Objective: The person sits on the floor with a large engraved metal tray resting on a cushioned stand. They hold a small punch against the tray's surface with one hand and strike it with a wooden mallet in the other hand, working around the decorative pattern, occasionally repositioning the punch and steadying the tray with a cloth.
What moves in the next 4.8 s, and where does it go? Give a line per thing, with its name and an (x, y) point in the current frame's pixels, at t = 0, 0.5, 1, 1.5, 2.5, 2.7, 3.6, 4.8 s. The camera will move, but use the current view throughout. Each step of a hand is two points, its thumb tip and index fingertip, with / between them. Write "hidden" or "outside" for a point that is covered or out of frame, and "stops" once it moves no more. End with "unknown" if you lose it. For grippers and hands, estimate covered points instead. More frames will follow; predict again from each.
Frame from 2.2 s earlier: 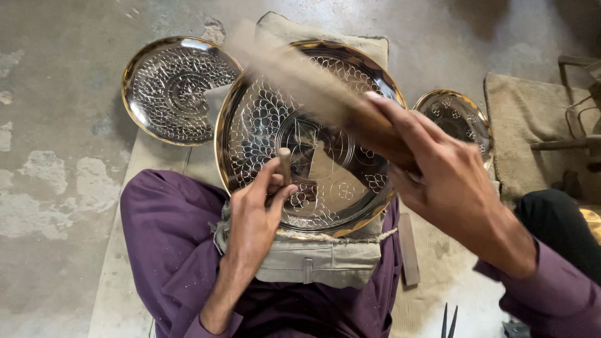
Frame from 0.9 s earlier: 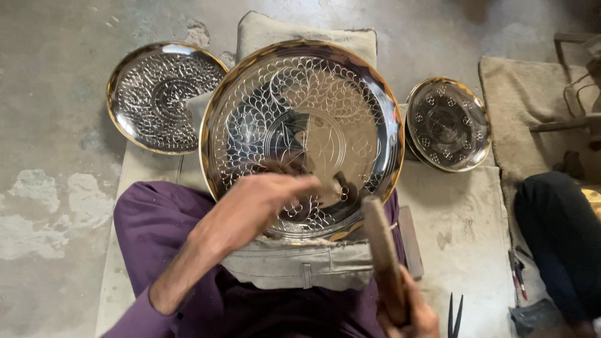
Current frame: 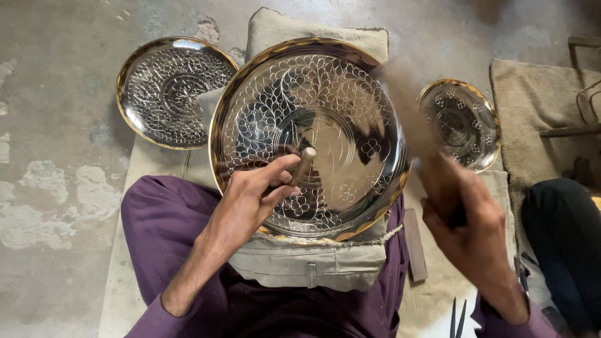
long wooden mallet stick: (430, 160) (394, 130) (376, 129) (375, 160) (401, 289) (395, 280) (379, 145) (399, 239)
small engraving punch: (302, 169) (296, 166) (289, 170) (274, 180) (331, 212) (332, 211) (280, 178) (333, 205)
left hand: (296, 190)/(302, 160) (295, 192)/(292, 159) (289, 192)/(287, 163) (285, 194)/(270, 169) (307, 214)/(336, 201) (305, 209)/(335, 198) (292, 198)/(280, 172) (300, 213)/(340, 192)
right hand: (428, 202)/(447, 155) (410, 179)/(419, 124) (411, 170)/(399, 130) (397, 169)/(373, 140) (369, 306)/(402, 279) (364, 307)/(396, 277) (412, 170)/(398, 124) (405, 275)/(423, 236)

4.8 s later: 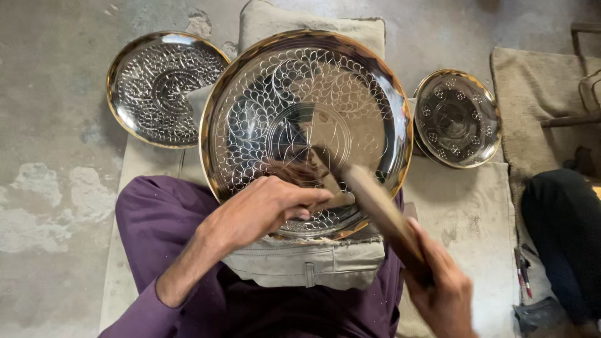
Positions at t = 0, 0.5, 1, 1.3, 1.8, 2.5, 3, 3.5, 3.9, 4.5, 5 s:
long wooden mallet stick: (399, 235) (404, 251) (385, 180) (388, 133) (365, 122) (383, 158) (379, 158) (392, 195) (421, 265) (383, 264) (404, 216)
small engraving punch: (331, 202) (323, 181) (280, 171) (281, 172) (276, 173) (275, 182) (272, 186) (324, 191) (335, 209) (335, 208) (279, 179)
left hand: (297, 211)/(338, 189) (292, 196)/(321, 175) (287, 195)/(278, 163) (287, 196)/(278, 166) (284, 196)/(270, 167) (283, 198)/(269, 168) (284, 201)/(264, 177) (307, 215)/(323, 184) (308, 221)/(335, 201) (309, 213)/(335, 196) (287, 199)/(279, 173)
right hand: (406, 270)/(422, 232) (408, 285)/(421, 244) (414, 213)/(406, 166) (409, 179)/(409, 129) (404, 155)/(384, 126) (405, 160)/(379, 134) (390, 158)/(357, 134) (397, 241)/(418, 197) (374, 297)/(405, 266) (373, 303)/(396, 277) (400, 262)/(421, 226)

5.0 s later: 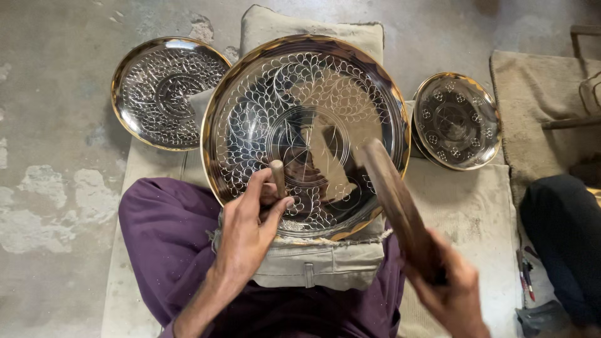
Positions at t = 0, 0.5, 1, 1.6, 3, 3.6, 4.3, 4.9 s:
long wooden mallet stick: (404, 218) (367, 147) (363, 126) (381, 157) (393, 245) (366, 163) (371, 155) (353, 158)
small engraving punch: (280, 180) (275, 183) (286, 181) (283, 184) (315, 179) (265, 185) (264, 189) (260, 185)
left hand: (288, 200)/(279, 175) (289, 201)/(275, 180) (293, 203)/(286, 176) (290, 203)/(285, 177) (279, 204)/(317, 178) (279, 203)/(260, 179) (279, 204)/(259, 186) (277, 193)/(264, 171)
right hand: (400, 263)/(421, 227) (399, 159)/(373, 117) (401, 166)/(389, 108) (407, 167)/(381, 133) (410, 285)/(415, 241) (397, 185)/(388, 144) (384, 148)/(346, 126) (392, 173)/(381, 139)

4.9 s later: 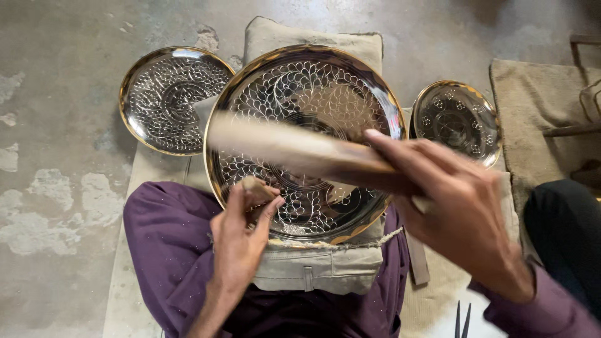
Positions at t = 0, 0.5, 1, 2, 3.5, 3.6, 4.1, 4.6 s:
long wooden mallet stick: (352, 163) (482, 213) (436, 244) (387, 209) (378, 136) (385, 173) (390, 201) (409, 228)
small engraving punch: (261, 190) (326, 200) (335, 219) (314, 194) (298, 187) (303, 190) (320, 197) (326, 203)
left hand: (278, 198)/(266, 176) (309, 218)/(327, 191) (314, 227)/(339, 208) (297, 213)/(312, 183) (299, 213)/(296, 183) (301, 211)/(301, 181) (303, 219)/(320, 187) (307, 225)/(326, 195)
right hand: (391, 178)/(379, 145) (389, 256)/(403, 241) (401, 268)/(422, 241) (409, 242)/(414, 199) (406, 179)/(396, 135) (415, 190)/(398, 153) (416, 229)/(412, 185) (411, 263)/(424, 233)

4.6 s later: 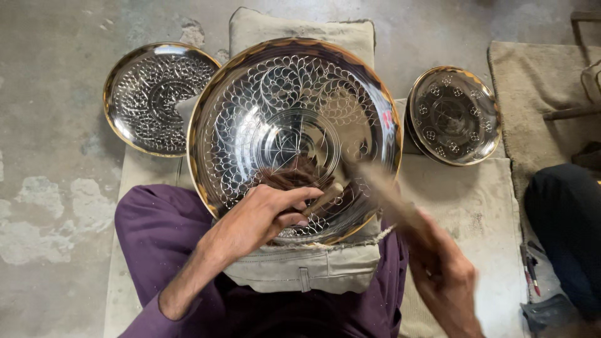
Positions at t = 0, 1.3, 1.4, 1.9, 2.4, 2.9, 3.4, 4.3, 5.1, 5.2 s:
long wooden mallet stick: (408, 221) (391, 289) (407, 281) (422, 230) (415, 247) (439, 203) (429, 153) (355, 147) (352, 154) (330, 139)
small engraving punch: (322, 200) (329, 222) (319, 195) (331, 205) (334, 214) (329, 199) (308, 186) (275, 189) (272, 193) (272, 187)
left hand: (303, 223)/(322, 191) (308, 222)/(342, 216) (304, 212)/(328, 184) (313, 224)/(336, 195) (309, 225)/(335, 203) (307, 215)/(322, 189) (298, 207)/(305, 176) (286, 207)/(274, 185) (285, 205)/(266, 182) (289, 208)/(271, 185)
right hand: (411, 255)/(424, 226) (372, 312)/(400, 282) (382, 311)/(414, 281) (397, 270)/(425, 241) (405, 264)/(425, 241) (405, 254)/(423, 215) (413, 215)/(438, 176) (391, 183)/(383, 131) (376, 147)/(334, 122) (379, 147)/(339, 116)

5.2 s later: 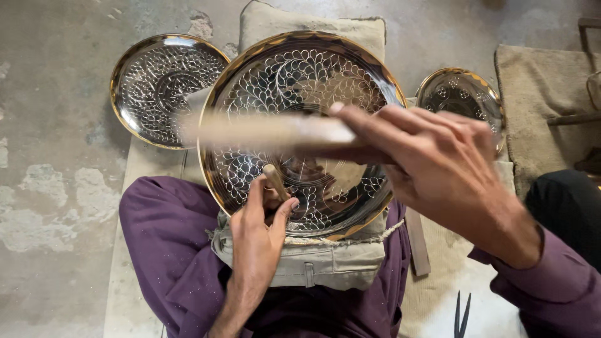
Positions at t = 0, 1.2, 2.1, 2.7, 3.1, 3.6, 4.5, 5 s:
long wooden mallet stick: (338, 136) (406, 188) (416, 265) (382, 265) (429, 242) (392, 233) (391, 155) (377, 148)
small engraving punch: (277, 183) (323, 190) (335, 207) (333, 212) (333, 194) (333, 209) (312, 175) (279, 183)
left hand: (293, 204)/(276, 181) (311, 211)/(326, 178) (317, 222)/(339, 193) (304, 222)/(332, 200) (317, 214)/(338, 181) (319, 221)/(347, 203) (301, 199)/(307, 169) (293, 199)/(278, 179)
right hand: (387, 146)/(349, 113) (419, 226)/(425, 190) (400, 282)/(415, 255) (379, 300)/(400, 267) (405, 278)/(439, 250) (405, 265)/(427, 235) (414, 188)/(421, 143) (410, 173)/(398, 132)

